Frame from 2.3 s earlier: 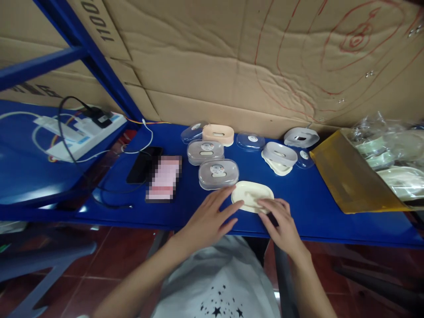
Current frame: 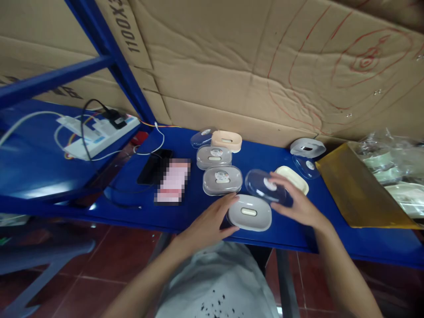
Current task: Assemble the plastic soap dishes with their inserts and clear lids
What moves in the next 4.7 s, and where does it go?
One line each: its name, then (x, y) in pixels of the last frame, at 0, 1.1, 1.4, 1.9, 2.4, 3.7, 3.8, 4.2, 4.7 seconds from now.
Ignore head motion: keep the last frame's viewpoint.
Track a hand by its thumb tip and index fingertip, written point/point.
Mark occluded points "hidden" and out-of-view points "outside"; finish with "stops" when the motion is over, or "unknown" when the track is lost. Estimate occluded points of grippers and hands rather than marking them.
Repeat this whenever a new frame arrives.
gray soap dish body: (250, 213) (249, 218) (277, 214) (320, 204) stops
clear lid with sticker: (266, 185) (250, 215) (278, 212) (321, 201) stops
peach soap dish body: (227, 140) (227, 140) (227, 140) (227, 140) (227, 140) (227, 140) (227, 140) (241, 146) (253, 180)
clear lid with sticker: (201, 138) (201, 138) (201, 138) (201, 138) (204, 137) (257, 178) stops
left hand: (235, 228)/(240, 200) (238, 233)/(243, 200) (236, 228)/(243, 201) (235, 227)/(243, 205) (235, 228)/(243, 211) (233, 220)/(241, 205) (234, 220)/(242, 205) (235, 223)/(241, 211) (244, 227)/(247, 207)
right hand: (268, 202)/(266, 181) (251, 235)/(245, 215) (278, 229)/(280, 210) (256, 173)/(247, 156) (214, 142)/(208, 134) (256, 171)/(252, 159) (243, 160)/(238, 149) (248, 152)/(245, 149) (267, 194)/(264, 188)

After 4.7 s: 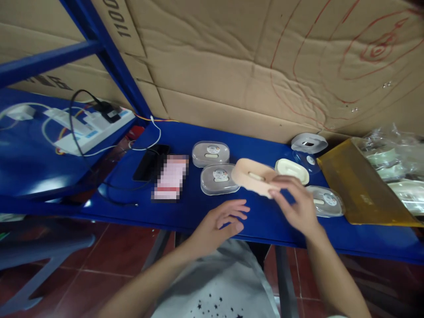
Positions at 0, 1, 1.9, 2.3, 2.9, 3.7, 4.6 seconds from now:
peach soap dish body: (256, 177) (272, 161) (261, 150) (274, 156) (254, 205) (248, 214) (246, 213)
cream soap dish tray: hidden (252, 223) (252, 210) (254, 206) hidden hidden hidden
clear lid with sticker: (261, 174) (261, 174) (261, 174) (261, 174) (261, 174) (260, 178) (249, 211)
left hand: (245, 224)/(248, 204) (241, 263)/(245, 235) (248, 225)/(247, 219) (242, 226)/(245, 210) (238, 221)/(243, 208) (238, 228)/(239, 216) (239, 230)/(242, 197)
right hand: (270, 190)/(266, 184) (283, 170)/(277, 170) (262, 161)/(262, 156) (279, 176)/(273, 165) (266, 229)/(256, 211) (264, 191)/(266, 174) (259, 234)/(253, 214)

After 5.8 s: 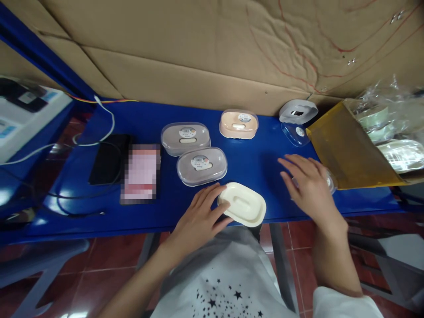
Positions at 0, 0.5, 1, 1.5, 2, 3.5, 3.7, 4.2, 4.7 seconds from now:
gray soap dish body: (298, 111) (298, 111) (280, 122) (256, 168) (237, 197) (234, 199) (234, 198) (234, 199) (231, 201)
cream soap dish tray: (242, 204) (235, 198) (235, 197) (240, 203) hidden hidden hidden hidden hidden
clear lid with sticker: (295, 133) (295, 133) (295, 133) (295, 133) (295, 133) (295, 133) (291, 132) (263, 161) (234, 198)
left hand: (230, 217)/(228, 207) (229, 217)/(230, 205) (228, 216)/(232, 203) (228, 219)/(233, 202) (231, 216)/(232, 195) (222, 220)/(222, 202) (223, 220)/(226, 207) (222, 221)/(225, 208) (220, 223)/(226, 213)
right hand: (286, 176)/(279, 162) (301, 138)/(305, 124) (283, 126)/(285, 123) (260, 184)/(254, 175) (243, 217)/(224, 207) (261, 198)/(261, 172) (271, 145)/(281, 132) (262, 173)/(270, 152) (240, 222)/(240, 193)

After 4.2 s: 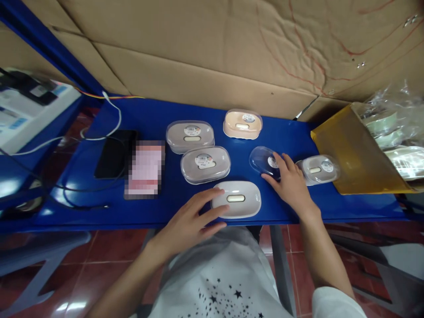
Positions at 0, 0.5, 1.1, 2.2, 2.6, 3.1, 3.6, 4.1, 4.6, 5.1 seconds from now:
gray soap dish body: (318, 170) (318, 170) (318, 170) (318, 170) (309, 164) (290, 141) (387, 147) stops
clear lid with sticker: (321, 167) (321, 167) (321, 167) (321, 167) (309, 161) (284, 136) (322, 124) stops
peach soap dish body: (242, 125) (242, 125) (242, 125) (242, 125) (242, 125) (242, 125) (242, 125) (242, 125) (242, 125) (238, 116)
clear lid with sticker: (244, 120) (244, 120) (244, 120) (244, 120) (244, 120) (244, 120) (244, 120) (242, 108) (269, 109) (271, 114)
gray soap dish body: (236, 199) (234, 201) (235, 201) (273, 137) (274, 151) stops
clear lid with sticker: (266, 162) (237, 198) (237, 199) (252, 135) (251, 134) (251, 134) (248, 137) hidden hidden hidden
gray soap dish body: (205, 165) (205, 165) (205, 165) (249, 169) (249, 189) stops
clear lid with sticker: (205, 161) (205, 161) (205, 161) (240, 161) (236, 161) (236, 161) (237, 163) (241, 143) (200, 116) (198, 110)
gray soap dish body: (190, 138) (190, 138) (190, 138) (190, 138) (200, 137) (202, 139) (192, 138) (192, 138) (192, 138) (200, 137)
clear lid with sticker: (191, 133) (191, 133) (191, 133) (191, 133) (200, 130) (201, 131) (178, 90) stops
left hand: (223, 220)/(227, 208) (221, 222)/(228, 213) (216, 218)/(225, 212) (230, 177)/(236, 164) (200, 152)/(205, 137) (203, 128)/(206, 119) (239, 176)/(242, 161) (237, 166)/(239, 147) (208, 127)/(204, 116) (208, 149)/(212, 143)
right hand: (265, 174)/(274, 154) (241, 222)/(242, 193) (249, 219)/(242, 207) (269, 145)/(262, 131) (301, 177)/(310, 158) (287, 133)/(283, 128) (263, 138)/(256, 128) (244, 118)/(240, 105) (266, 106)/(261, 103) (237, 126)/(238, 121)

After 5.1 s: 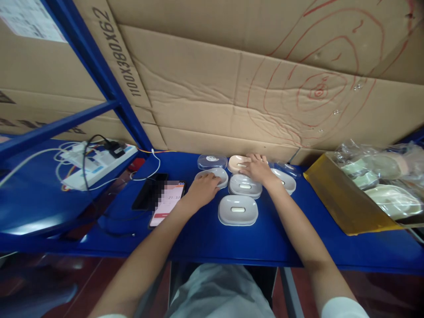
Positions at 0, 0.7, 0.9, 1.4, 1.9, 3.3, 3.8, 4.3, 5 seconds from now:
gray soap dish body: (284, 181) (284, 181) (284, 181) (284, 181) (284, 181) hidden (278, 178) (286, 170) (301, 181)
peach soap dish body: (239, 164) (243, 165) (243, 165) (251, 157) (250, 164) stops
clear lid with sticker: (266, 161) (273, 166) stops
gray soap dish body: (245, 185) (245, 185) (245, 185) (245, 185) (244, 187) (259, 176) (253, 187) (253, 187) (252, 180)
gray soap dish body: (238, 210) (238, 210) (238, 210) (238, 210) (238, 210) (246, 211) (231, 179) (221, 176) (203, 193)
gray soap dish body: (213, 178) (220, 170) (218, 168) (214, 174) (208, 174) (213, 175) stops
left hand: (218, 188)/(221, 183) (218, 173)/(220, 169) (219, 173)/(222, 170) (226, 193)/(226, 189) (218, 193)/(222, 190) (246, 228)/(251, 223) (236, 194)/(242, 191) (246, 209)/(250, 197) (235, 202)/(241, 194)
right hand: (240, 170)/(241, 166) (241, 171)/(240, 167) (242, 170)/(240, 168) (254, 155)/(251, 155) (264, 198)/(247, 194) (265, 187)/(267, 172) (269, 186)/(269, 179) (278, 177)/(276, 170) (248, 197)/(245, 188)

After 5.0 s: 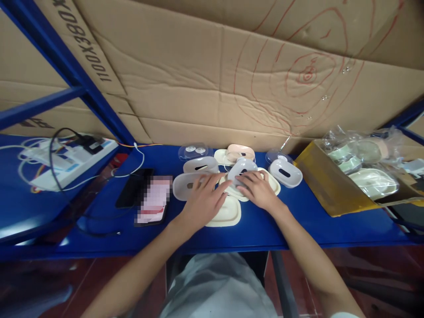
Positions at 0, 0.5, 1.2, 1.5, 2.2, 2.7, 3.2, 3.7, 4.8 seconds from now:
clear lid with sticker: hidden (263, 155) (263, 155) (263, 155) (265, 154) (243, 180) (221, 211) stops
gray soap dish body: (242, 170) (265, 168) (260, 169) stops
gray soap dish body: (190, 185) (193, 186) (207, 190) (222, 214) (222, 215) (221, 214) (221, 215) stops
left hand: (224, 193)/(231, 185) (221, 235)/(229, 224) (205, 206)/(204, 182) (221, 231)/(221, 204) (215, 232)/(223, 229) (217, 227)/(218, 206) (217, 234)/(219, 219) (218, 234)/(221, 223) (213, 235)/(215, 222)
right hand: (238, 187)/(236, 179) (249, 179)/(246, 172) (240, 233)/(237, 212) (244, 228)/(237, 217) (271, 154)/(274, 151) (258, 186)/(257, 188) (234, 232)/(231, 221) (238, 232)/(229, 221) (237, 229)/(225, 218)

